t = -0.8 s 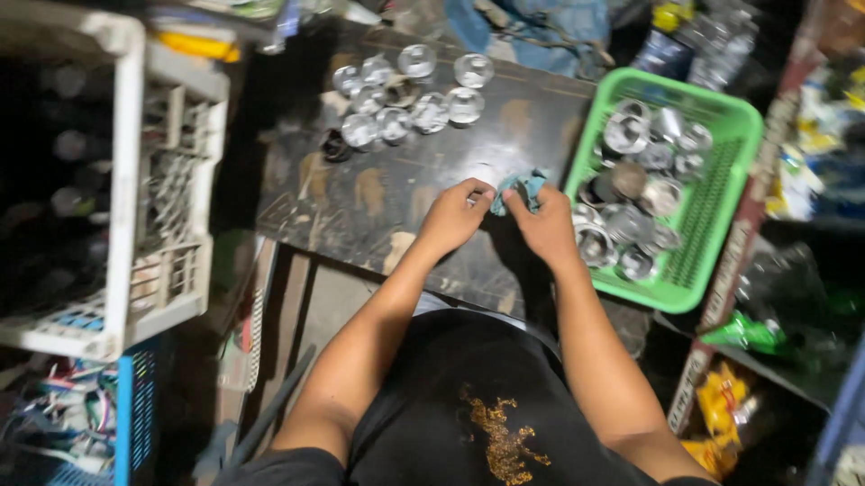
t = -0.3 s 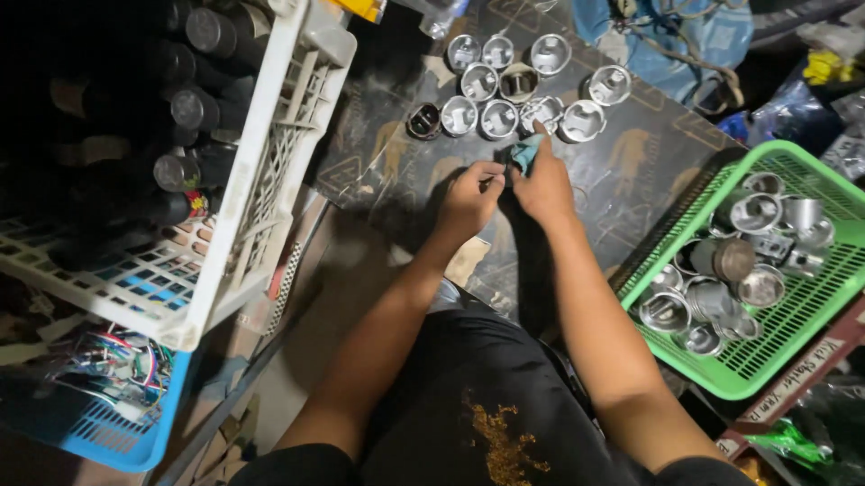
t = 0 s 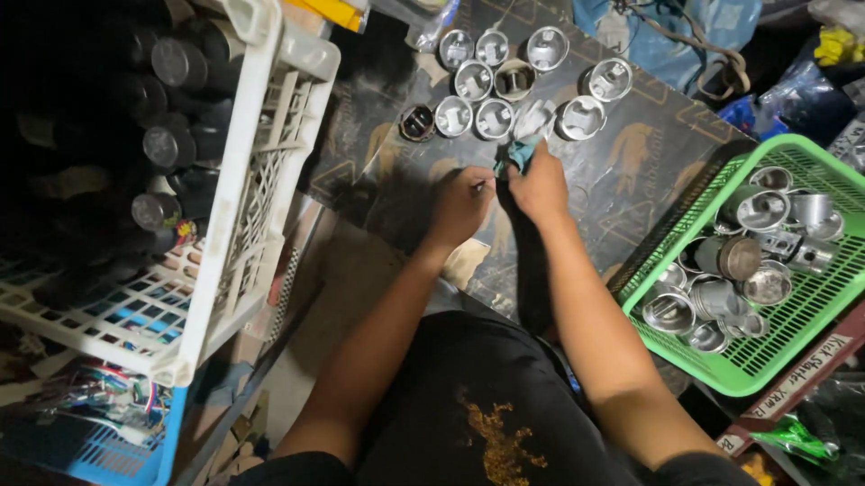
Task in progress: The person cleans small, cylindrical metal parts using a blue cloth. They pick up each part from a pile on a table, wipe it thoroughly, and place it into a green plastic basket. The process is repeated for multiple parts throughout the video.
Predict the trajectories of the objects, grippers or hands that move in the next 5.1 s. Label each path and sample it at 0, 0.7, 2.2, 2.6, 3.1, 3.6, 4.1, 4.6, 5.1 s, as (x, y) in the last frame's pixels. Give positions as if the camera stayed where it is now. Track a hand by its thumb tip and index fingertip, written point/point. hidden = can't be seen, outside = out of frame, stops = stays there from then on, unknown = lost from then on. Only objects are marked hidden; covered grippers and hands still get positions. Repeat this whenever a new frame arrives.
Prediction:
blue cloth: (515, 155) (720, 290) outside outside (849, 407) outside outside outside outside
silver metal piston: (535, 121) (659, 242) (839, 362) (827, 349) (800, 328) (798, 356) (833, 382) (864, 371) (848, 398)
left hand: (491, 185)/(494, 181) (669, 273)/(676, 198) outside (853, 421)/outside (858, 377)/(836, 301) (848, 381)/(821, 337) outside outside outside
right hand: (513, 168)/(531, 147) (715, 275)/(703, 269) (839, 387)/outside outside/(859, 330) (820, 378)/(818, 387) (857, 393)/outside (814, 376)/(853, 362) (856, 433)/outside (838, 400)/(838, 378)

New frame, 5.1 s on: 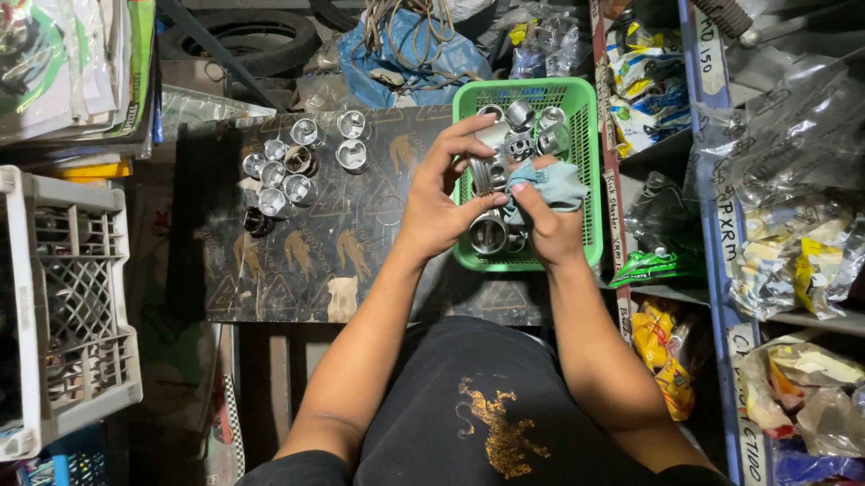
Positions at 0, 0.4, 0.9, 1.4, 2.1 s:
silver metal piston: (488, 173) (482, 168) (486, 164) (520, 192) hidden
left hand: (514, 194)/(494, 150) (491, 187)/(489, 133) (506, 209)/(480, 132) (521, 224)/(526, 159) (479, 210)/(524, 146)
right hand: (518, 184)/(516, 172) (504, 188)/(516, 172) (599, 148)/(558, 137) (542, 172)/(539, 182) (513, 179)/(530, 136)

